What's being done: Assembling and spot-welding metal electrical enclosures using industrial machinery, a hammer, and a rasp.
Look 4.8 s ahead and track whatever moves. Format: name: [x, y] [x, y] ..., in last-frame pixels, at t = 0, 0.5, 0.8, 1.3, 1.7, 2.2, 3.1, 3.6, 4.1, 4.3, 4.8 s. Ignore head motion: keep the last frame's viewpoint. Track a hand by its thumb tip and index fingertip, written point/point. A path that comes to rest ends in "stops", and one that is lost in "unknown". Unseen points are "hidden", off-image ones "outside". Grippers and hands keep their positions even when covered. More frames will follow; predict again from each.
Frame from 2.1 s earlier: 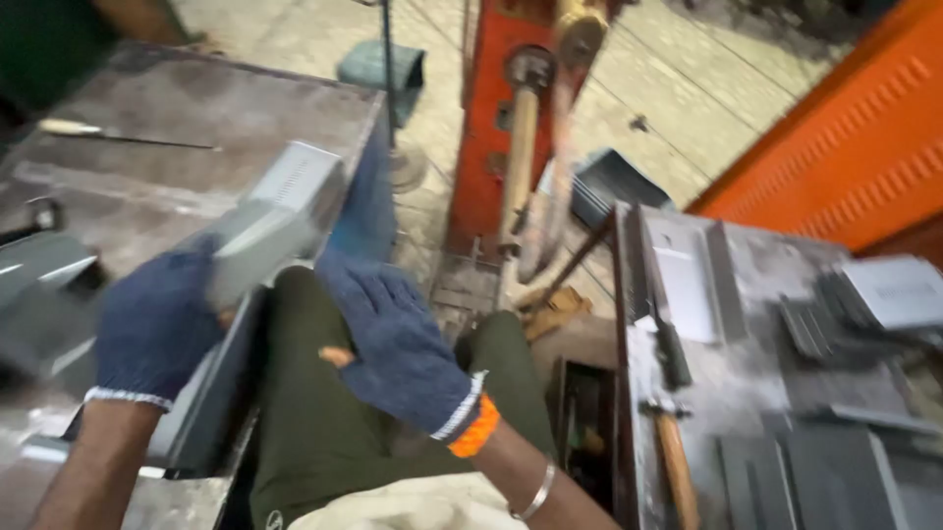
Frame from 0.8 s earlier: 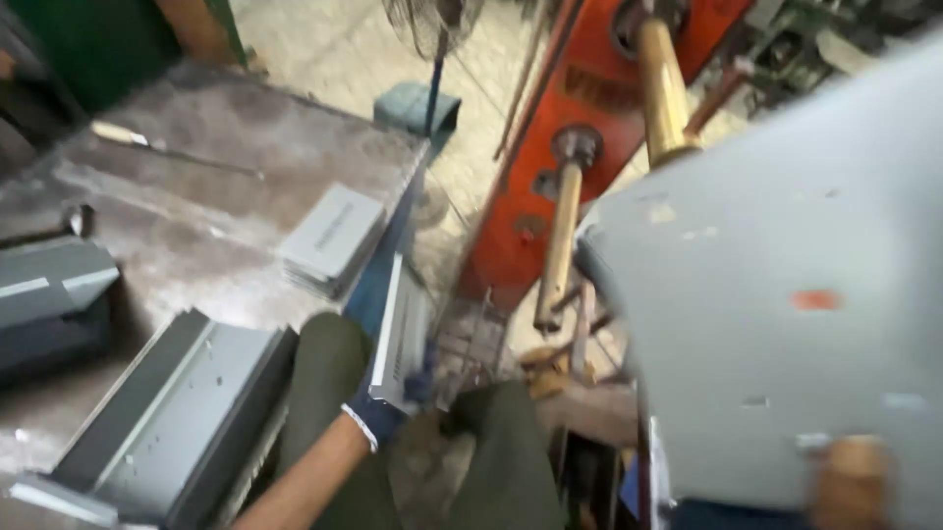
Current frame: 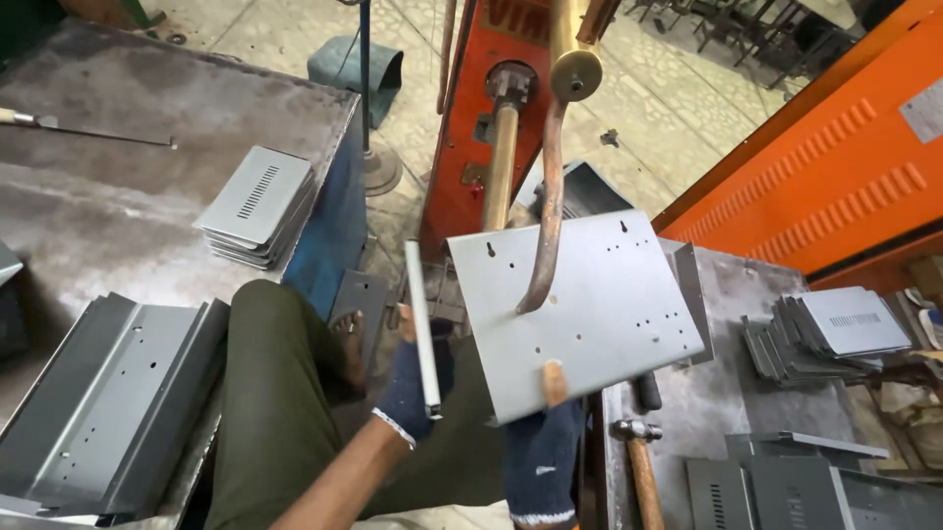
gray metal enclosure body: [575, 309] [572, 315] [572, 303] [587, 244] [592, 241] [580, 241] [582, 226] [587, 247] [567, 276] [578, 278] [590, 257]
gray vented end panel: [423, 327] [453, 334] [456, 320] [479, 258] [484, 252] [478, 250] [480, 246] [484, 267] [514, 355] [537, 362] [553, 353]
left hand: [415, 322]/[435, 334] [438, 306]/[471, 324] [458, 335]/[444, 301] [517, 346]/[464, 245] [519, 345]/[468, 241] [521, 344]/[461, 239] [520, 339]/[457, 238] [524, 357]/[462, 253] [448, 275]/[456, 238] [469, 292]/[489, 256] [490, 293]/[508, 285]
right hand: [557, 374]/[553, 349] [538, 377]/[537, 356] [539, 381]/[543, 349] [559, 299]/[559, 270] [569, 300]/[560, 277] [567, 297]/[558, 274] [564, 288]/[546, 273] [568, 311]/[563, 287] [611, 335]/[596, 307] [633, 333]/[605, 320] [629, 341]/[627, 322]

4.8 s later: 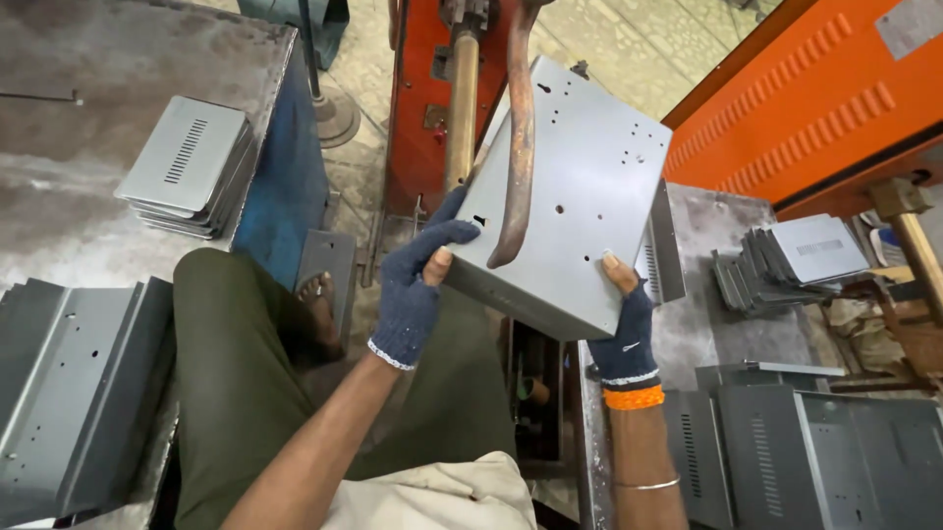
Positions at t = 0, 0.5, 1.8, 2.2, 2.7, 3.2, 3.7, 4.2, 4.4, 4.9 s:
gray metal enclosure body: [557, 199] [562, 192] [507, 167] [482, 154] [452, 185] [453, 207] [447, 215] [450, 207] [438, 208] [444, 200]
gray vented end panel: [523, 302] [528, 308] [487, 288] [457, 275] [427, 298] [422, 301] [418, 306] [431, 304] [421, 300] [430, 293]
ball-peen hammer with wooden handle: [621, 416] [621, 416] [621, 416] [621, 416] [621, 416] [625, 412] [613, 368] [599, 375] [486, 371] [467, 392]
left hand: [451, 245]/[472, 234] [451, 258]/[468, 244] [412, 271]/[403, 222] [372, 252]/[369, 209] [389, 288]/[361, 249] [379, 296]/[351, 232] [369, 301]/[344, 236] [369, 289]/[337, 224] [373, 292]/[331, 211] [377, 293]/[334, 211]
right hand: [601, 283]/[598, 263] [615, 265]/[600, 253] [574, 222]/[552, 201] [525, 223]/[511, 219] [545, 225]/[518, 218] [611, 394]/[622, 392] [584, 357]/[594, 301] [578, 352]/[608, 312] [480, 340]/[506, 267] [464, 398]/[468, 362]

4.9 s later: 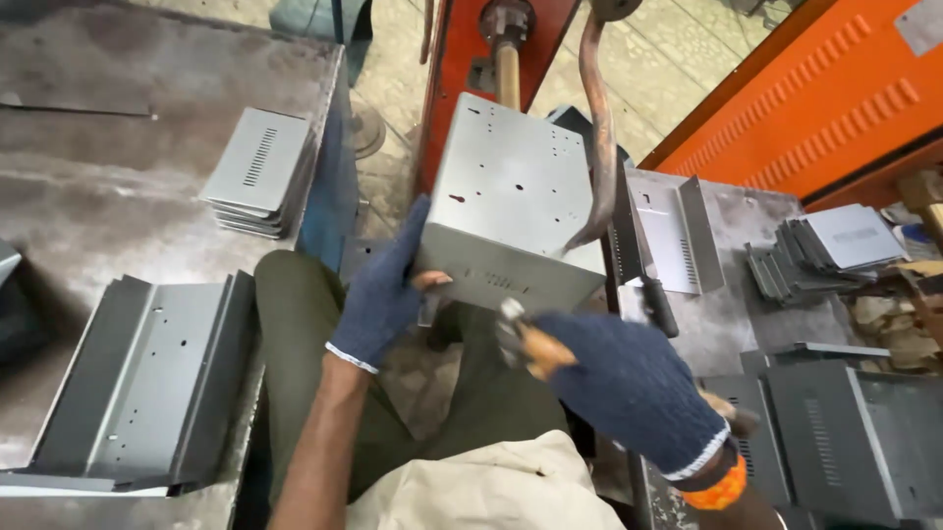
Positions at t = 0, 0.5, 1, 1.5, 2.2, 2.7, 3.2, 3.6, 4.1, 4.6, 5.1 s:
gray metal enclosure body: [516, 191] [562, 243] [573, 287] [650, 242] [654, 236] [649, 224] [644, 215] [638, 230] [543, 315] [462, 233] [435, 180]
gray vented end panel: [505, 278] [530, 295] [516, 266] [540, 249] [542, 250] [537, 238] [531, 228] [526, 247] [543, 315] [576, 275] hidden
ball-peen hammer with wooden handle: [567, 358] [669, 394] [678, 403] stops
left hand: [453, 281]/[419, 206] [510, 271]/[518, 202] [536, 230]/[511, 187] [556, 255]/[542, 188] [557, 262]/[538, 195] [550, 248]/[529, 187] [549, 226]/[539, 178] [495, 200]/[535, 193] [449, 300]/[460, 299] [532, 204]/[497, 226] [513, 180]/[492, 182]
right hand: [546, 373]/[546, 340] [663, 393]/[671, 359] [604, 240]/[604, 222] [608, 200]/[624, 230] [606, 200]/[624, 232] [607, 209]/[617, 217] [595, 189]/[613, 204] [596, 203]/[610, 216] [613, 286]/[606, 295] [589, 277]/[596, 223] [560, 250]/[573, 193]

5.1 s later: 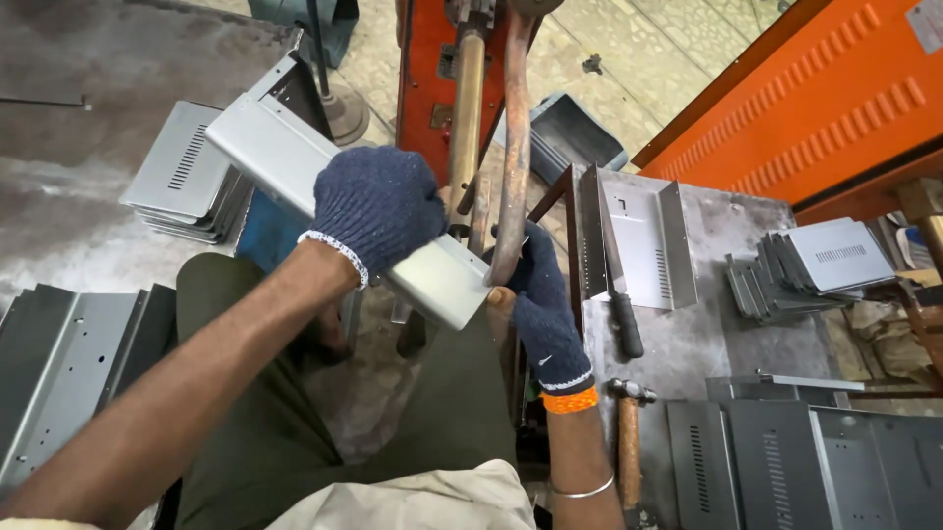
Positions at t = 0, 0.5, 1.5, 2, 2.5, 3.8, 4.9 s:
gray metal enclosure body: [351, 206] [356, 205] [367, 184] [376, 196] [389, 187] outside hidden
gray vented end panel: hidden hidden hidden [508, 265] [514, 261] outside hidden
gray metal enclosure body: [74, 390] [74, 390] [74, 390] [74, 390] [74, 390] hidden [4, 427]
left hand: [441, 210]/[420, 209] [444, 206]/[422, 206] [445, 207]/[430, 202] [456, 197]/[438, 191] [465, 188]/[446, 184] outside [101, 416]/[50, 409]
right hand: [487, 291]/[514, 223] [487, 289]/[514, 225] [498, 283]/[512, 229] [542, 244]/[519, 221] [548, 245]/[522, 225] outside [185, 493]/[215, 465]

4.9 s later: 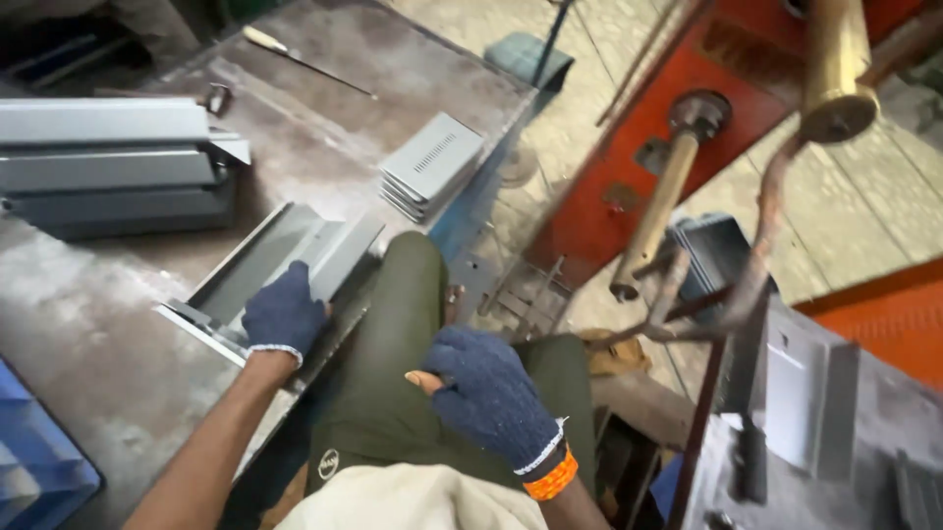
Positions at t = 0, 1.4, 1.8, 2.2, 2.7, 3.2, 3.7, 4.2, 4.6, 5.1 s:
gray metal enclosure body: [273, 280] hidden hidden [880, 421] [736, 336] [727, 349] [768, 340] [800, 323] [803, 316] [814, 307]
gray vented end panel: [432, 153] [434, 103] [471, 284] [513, 315] [561, 331] [573, 320] [607, 314] [642, 290] [647, 278] [656, 274]
left hand: [327, 303]/[304, 282] [418, 109]/[413, 109] [490, 293]/[522, 296] [537, 330]/[570, 338] [558, 309]/[565, 333] [581, 301]/[597, 331] [626, 423]/[604, 290] [655, 396]/[640, 264] [673, 382]/[643, 252] [674, 377]/[653, 249]

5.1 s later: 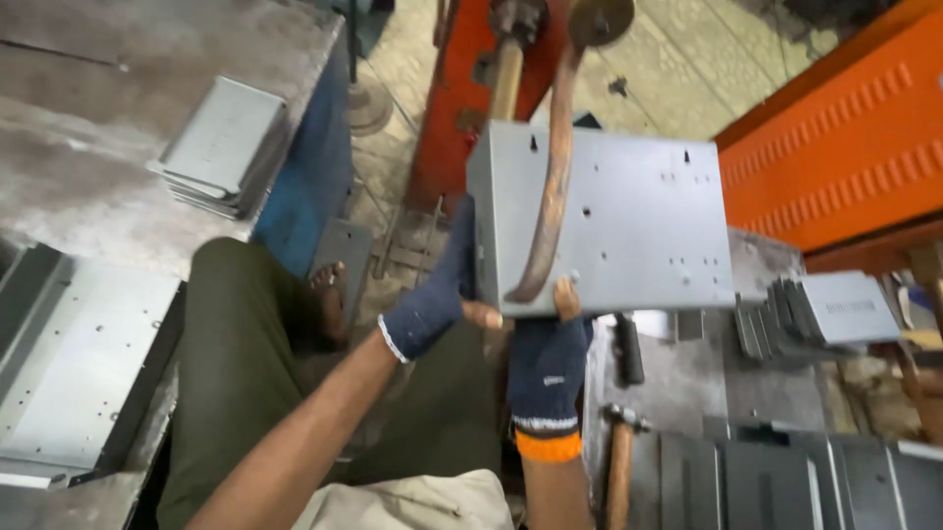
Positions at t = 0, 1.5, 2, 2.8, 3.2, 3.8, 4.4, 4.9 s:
gray metal enclosure body: [604, 221] [583, 233] [588, 222] [584, 207] [574, 212] [533, 191] [477, 178] [535, 268]
gray vented end panel: [480, 218] [533, 340] [536, 334] [554, 323] [547, 325] [499, 312] [429, 291] [463, 322]
left hand: [503, 326]/[467, 194] [472, 274]/[491, 265] [469, 274]/[485, 263] [512, 313]/[494, 228] [502, 317]/[479, 235] [432, 282]/[425, 216] [369, 256]/[370, 203] [464, 291]/[417, 243]
right hand: [565, 286]/[557, 267] [639, 302]/[617, 289] [634, 301]/[615, 286] [652, 259]/[624, 240] [643, 271]/[613, 250] [601, 255]/[576, 234] [541, 252]/[526, 224] [584, 318]/[568, 298]

